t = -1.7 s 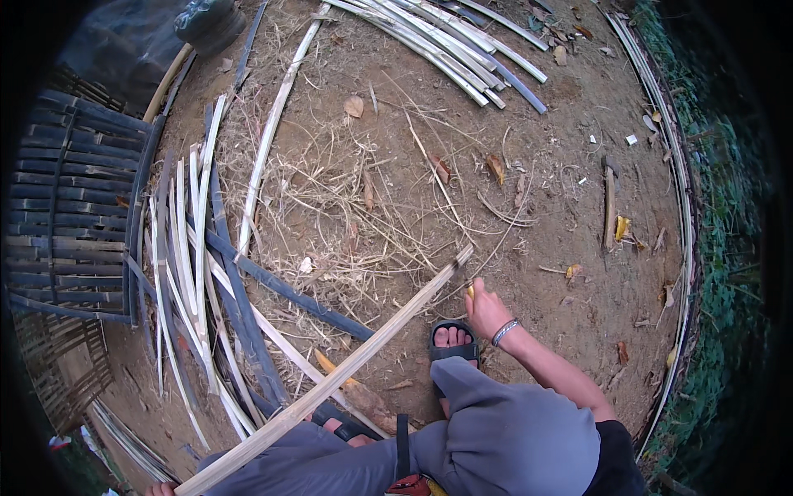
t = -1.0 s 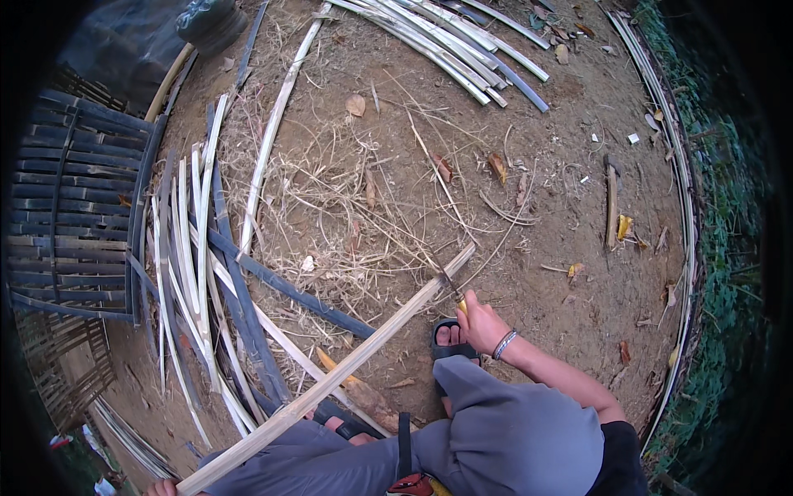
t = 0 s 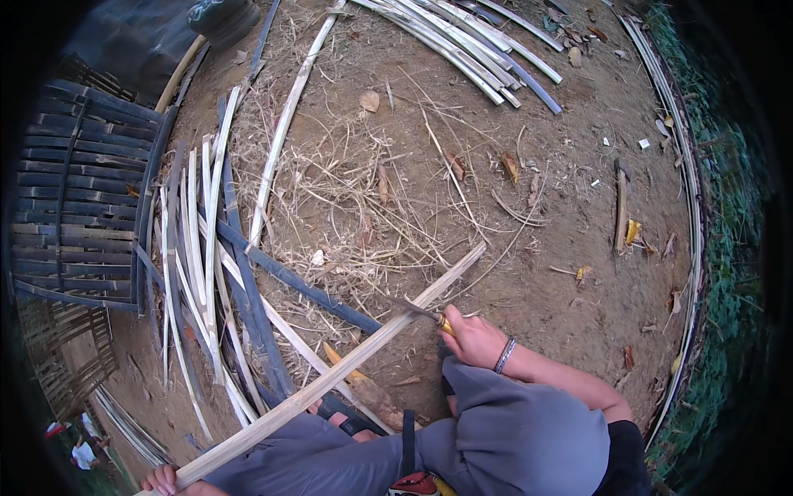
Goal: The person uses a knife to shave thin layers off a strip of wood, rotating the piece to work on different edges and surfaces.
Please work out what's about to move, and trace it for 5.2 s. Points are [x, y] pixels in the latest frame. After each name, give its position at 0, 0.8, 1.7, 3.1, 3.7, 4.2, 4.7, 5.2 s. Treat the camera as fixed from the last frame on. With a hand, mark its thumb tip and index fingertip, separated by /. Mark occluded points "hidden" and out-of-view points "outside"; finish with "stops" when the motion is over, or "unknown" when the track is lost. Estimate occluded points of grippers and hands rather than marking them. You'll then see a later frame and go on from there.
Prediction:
knife with yellow handle: [434, 317] [447, 309] [474, 285] [452, 297] [446, 300] [489, 272] [473, 295] [479, 285]
long bamboo strip with dark back: [341, 370] [342, 379] outside [344, 373] [348, 374] [360, 384] [361, 391] [373, 414]
left hand: outside/[155, 491] outside outside/[165, 495] outside outside outside outside unknown
right hand: [440, 342]/[447, 327] [451, 324]/[461, 313] [456, 298]/[463, 294] [458, 313]/[468, 305] [458, 313]/[469, 305] [489, 287]/[499, 281] [481, 303]/[491, 294] [484, 306]/[492, 295]

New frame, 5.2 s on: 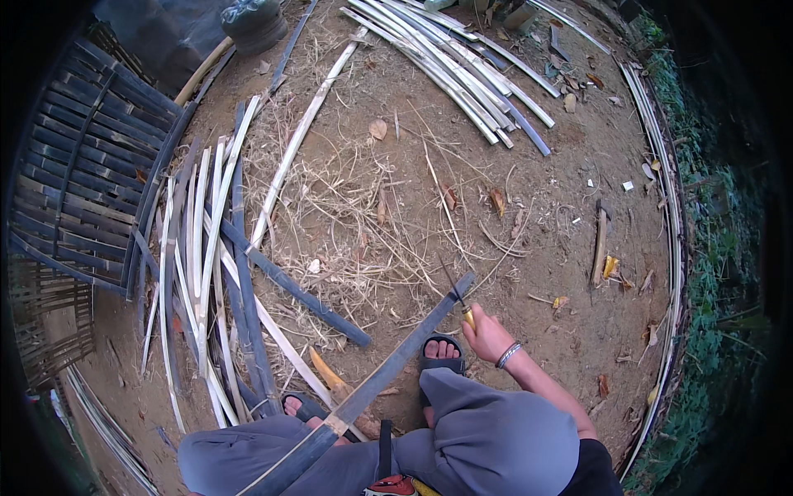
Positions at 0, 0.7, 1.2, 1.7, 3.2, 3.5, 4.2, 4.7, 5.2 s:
knife with yellow handle: [462, 304] [423, 117] [352, 66] [393, 125] [512, 145] [509, 139] [452, 20] outside outside
long bamboo strip with dark back: [359, 399] [109, 350] hidden hidden hidden hidden hidden hidden hidden
shorter bamboo strip with dark back: [432, 71] [432, 71] [432, 71] [432, 71] [432, 71] [425, 42] [397, 39] [353, 64] [272, 146]
right hand: [465, 324]/[474, 314] [424, 144]/[437, 152] [350, 88]/[360, 94] [395, 142]/[409, 136] [496, 144]/[506, 149] [486, 136]/[491, 140] [437, 55]/[446, 49] outside outside

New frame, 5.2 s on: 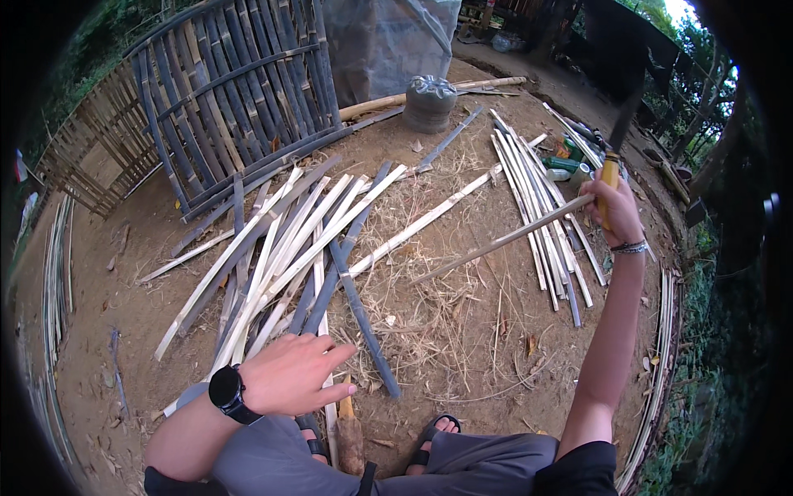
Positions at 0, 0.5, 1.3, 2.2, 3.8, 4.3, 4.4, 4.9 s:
knife with yellow handle: [615, 151] [511, 118] [471, 244] [417, 394] [416, 368] [416, 368] [405, 384] [414, 373]
shorter bamboo strip with dark back: [498, 243] [428, 228] [344, 319] [416, 370] [415, 373] stops
left hand: [351, 387]/[345, 350] [389, 288]/[353, 217] [258, 299]/[294, 303] [404, 459]/[398, 466] [390, 451]/[390, 459] [395, 459]/[388, 463] stops
right hand: [589, 182]/[595, 176] [479, 162]/[476, 163] [465, 265]/[471, 278] [434, 396]/[436, 385] [425, 374]/[434, 364] [422, 373]/[434, 365] [414, 391]/[426, 382] [419, 378]/[434, 376]

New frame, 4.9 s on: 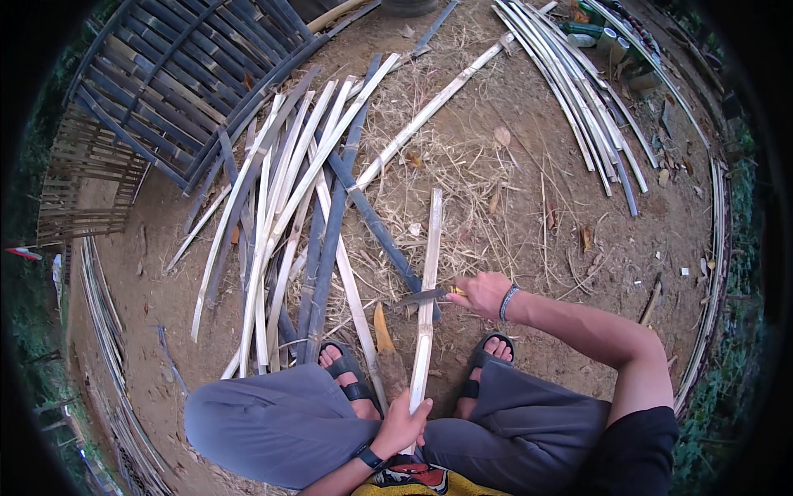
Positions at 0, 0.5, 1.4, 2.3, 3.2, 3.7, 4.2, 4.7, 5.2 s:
knife with yellow handle: [442, 293] [434, 307] [442, 284] [452, 263] [450, 264] [434, 295] [451, 249] [442, 266] [454, 230]
right hand: [448, 300]/[468, 293] [443, 309]/[462, 301] [445, 292]/[468, 290] [456, 271]/[477, 273] [455, 270]/[475, 273] [443, 299]/[464, 292] [454, 257]/[475, 258] [449, 265]/[467, 265] [459, 234]/[479, 238]

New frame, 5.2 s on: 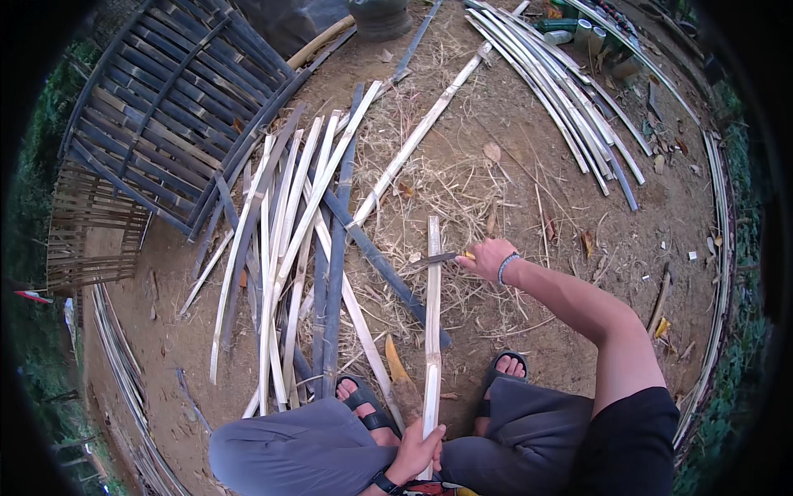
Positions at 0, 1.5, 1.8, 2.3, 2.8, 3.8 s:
knife with yellow handle: [454, 255] [454, 245] [454, 239] [460, 222] [457, 229] [453, 252]
right hand: [459, 259]/[479, 259] [461, 247]/[480, 243] [461, 241]/[481, 237] [465, 226]/[487, 229] [462, 233]/[482, 233] [456, 257]/[481, 263]

